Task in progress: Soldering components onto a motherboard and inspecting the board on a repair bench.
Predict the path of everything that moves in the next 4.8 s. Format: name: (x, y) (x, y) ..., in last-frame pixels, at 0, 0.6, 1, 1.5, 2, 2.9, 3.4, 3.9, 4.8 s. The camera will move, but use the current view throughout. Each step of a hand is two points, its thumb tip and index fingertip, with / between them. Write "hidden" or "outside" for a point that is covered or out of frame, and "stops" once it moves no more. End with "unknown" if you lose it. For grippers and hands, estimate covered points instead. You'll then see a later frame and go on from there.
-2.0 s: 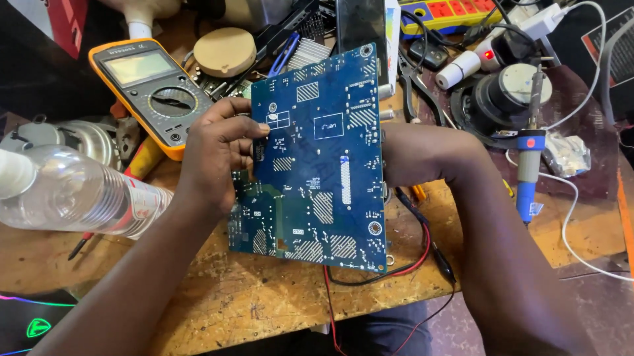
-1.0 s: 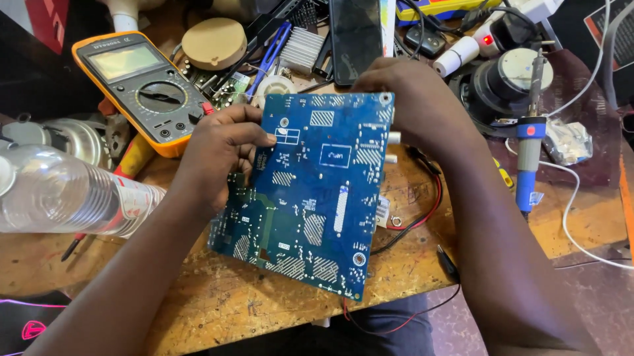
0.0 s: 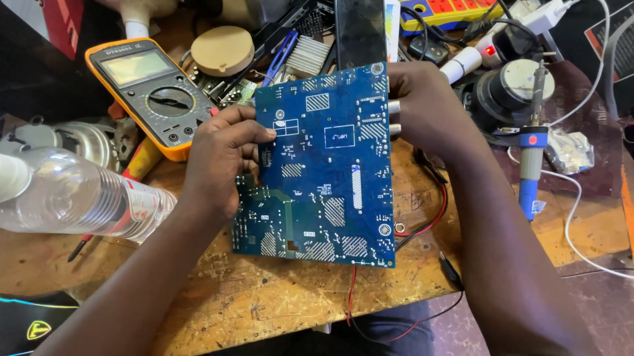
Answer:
blue circuit board: (319, 173) (320, 169) (318, 173) (318, 188) (321, 187) stops
left hand: (274, 135)/(273, 122) (276, 131)/(273, 121) (280, 137)/(275, 123) (285, 146)/(285, 131) (284, 149)/(289, 137) (291, 145)/(301, 149) (292, 157)/(312, 146) (294, 157)/(315, 138) (279, 140)/(305, 130)
right hand: (344, 102)/(346, 109) (366, 196)/(359, 190) (410, 154)/(401, 130) (397, 28)/(395, 19) (343, 77)/(335, 83) (362, 55)/(342, 88) (371, 55)/(349, 85) (370, 54)/(355, 84) (366, 53)/(352, 86)

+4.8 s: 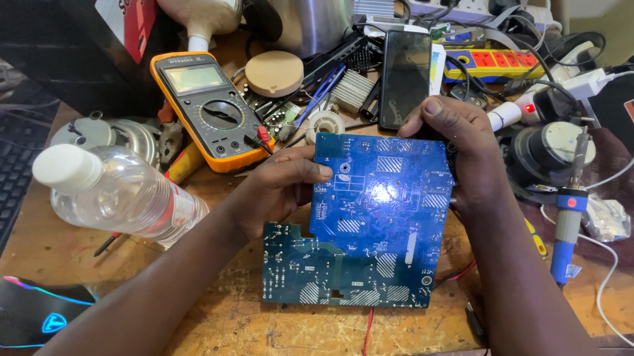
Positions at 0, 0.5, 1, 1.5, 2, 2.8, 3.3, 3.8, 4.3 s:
blue circuit board: (365, 222) (365, 221) (361, 218) (358, 211) (366, 187) (361, 184) stops
blue soldering iron: (571, 213) (571, 213) (571, 213) (566, 236) (552, 221) (382, 240) (385, 236) stops
left hand: (329, 171)/(351, 164) (324, 145)/(333, 166) (338, 131)/(338, 162) (328, 169)/(337, 157) (327, 170)/(340, 142) (305, 148)/(327, 136) (306, 149)/(330, 135) (311, 147)/(337, 132) (313, 150)/(321, 146)
right hand: (426, 102)/(406, 131) (426, 101)/(406, 129) (426, 94)/(413, 102) (593, 195)/(605, 188) (551, 219)/(566, 202) (366, 255)/(372, 236) (371, 249)/(377, 233) (375, 254)/(382, 229) (386, 254)/(394, 243)

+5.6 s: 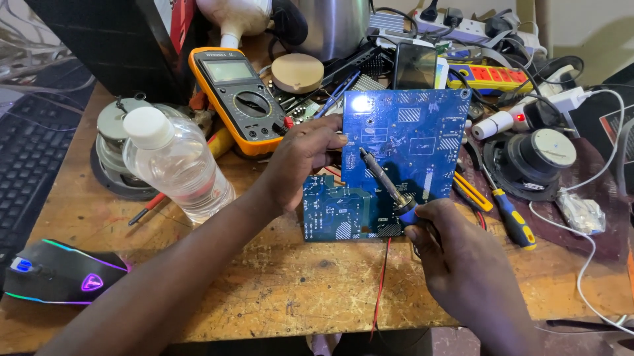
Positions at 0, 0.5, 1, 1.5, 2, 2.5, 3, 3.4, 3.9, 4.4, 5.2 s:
blue circuit board: (388, 166) (390, 167) (389, 167) (383, 168) (377, 169) (363, 204) stops
blue soldering iron: (411, 216) (412, 217) (409, 220) (462, 185) (533, 96) (469, 125) (458, 131) (454, 133) (457, 134) (460, 137) (466, 158)
left hand: (342, 136)/(362, 133) (343, 139)/(353, 140) (343, 139)/(361, 137) (336, 136)/(344, 139) (334, 133)/(352, 128) (341, 159)/(344, 155) (337, 161)/(341, 172) (337, 162)/(344, 170) (339, 161)/(346, 170) stops
right hand: (413, 232)/(420, 219) (415, 234)/(421, 221) (404, 233)/(417, 219) (482, 196)/(466, 167) (569, 86)/(534, 86) (479, 113)/(457, 117) (466, 121)/(446, 127) (465, 124)/(451, 126) (468, 124)/(455, 128) (469, 127)/(457, 128) (453, 164)/(454, 159)

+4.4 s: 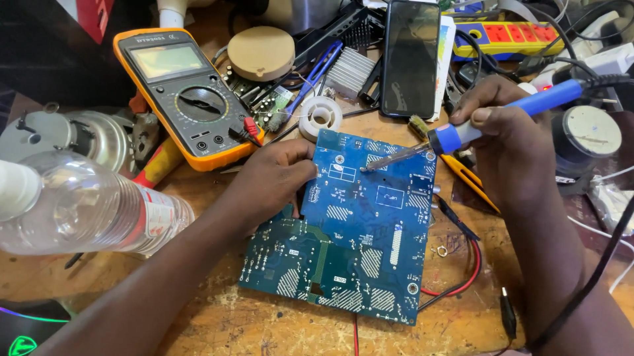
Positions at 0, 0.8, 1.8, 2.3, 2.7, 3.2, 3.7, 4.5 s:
blue soldering iron: (468, 132) (475, 168) (474, 161) (473, 141) (469, 133) stops
right hand: (480, 119)/(463, 119) (458, 176)/(459, 168) (477, 168)/(465, 159) (485, 135)/(476, 140) (484, 119)/(473, 120) (484, 115)/(469, 119) (486, 118)/(473, 124) (486, 123)/(478, 124)

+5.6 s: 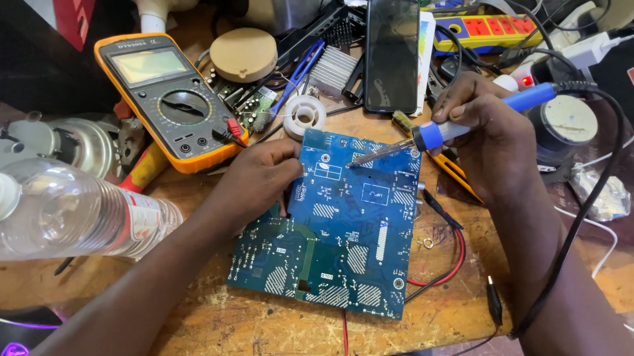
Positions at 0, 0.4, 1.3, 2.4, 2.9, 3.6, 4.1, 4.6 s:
blue soldering iron: (448, 131) (449, 130) (453, 127) (462, 165) (455, 166) (420, 219) (384, 254) (446, 191)
right hand: (460, 117)/(447, 119) (459, 113)/(448, 118) (468, 100)/(453, 118) (463, 152)/(444, 154) (449, 153)/(438, 155) (407, 211)/(407, 213) (377, 247)/(380, 244) (446, 183)/(438, 192)

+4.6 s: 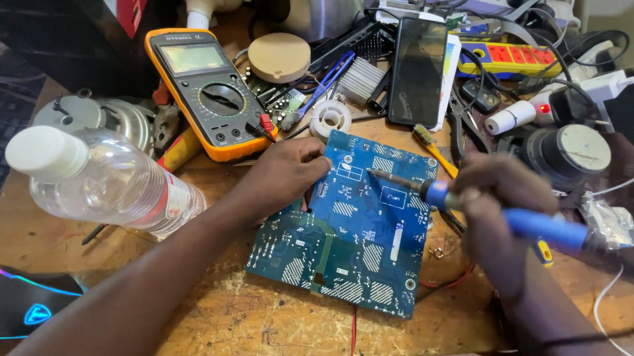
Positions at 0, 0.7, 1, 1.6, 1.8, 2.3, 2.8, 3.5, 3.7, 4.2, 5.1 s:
blue circuit board: (350, 222) (353, 224) (353, 225) (346, 243) stops
blue soldering iron: (466, 203) (472, 152) (471, 149) (492, 139) (490, 140) (486, 144) (469, 155) (463, 156) stops
white solder wire spool: (330, 120) (330, 120) (330, 120) (331, 123) (334, 127) (321, 119) (344, 153) (341, 152) stops
left hand: (329, 160)/(329, 175) (331, 160)/(332, 177) (332, 162)/(333, 176) (319, 139)/(321, 124) (318, 134)/(327, 119) (347, 167)/(332, 110) (355, 175)/(355, 156) (359, 169)/(355, 147) (361, 169)/(355, 147) (366, 169)/(357, 143) (360, 171)/(354, 143)
right hand: (467, 194)/(458, 202) (481, 136)/(469, 143) (477, 135)/(465, 142) (504, 114)/(492, 131) (501, 116)/(478, 125) (496, 125)/(484, 136) (478, 136)/(464, 147) (468, 140)/(458, 148) (471, 140)/(457, 148) (472, 138)/(456, 147) (470, 148)/(457, 148)

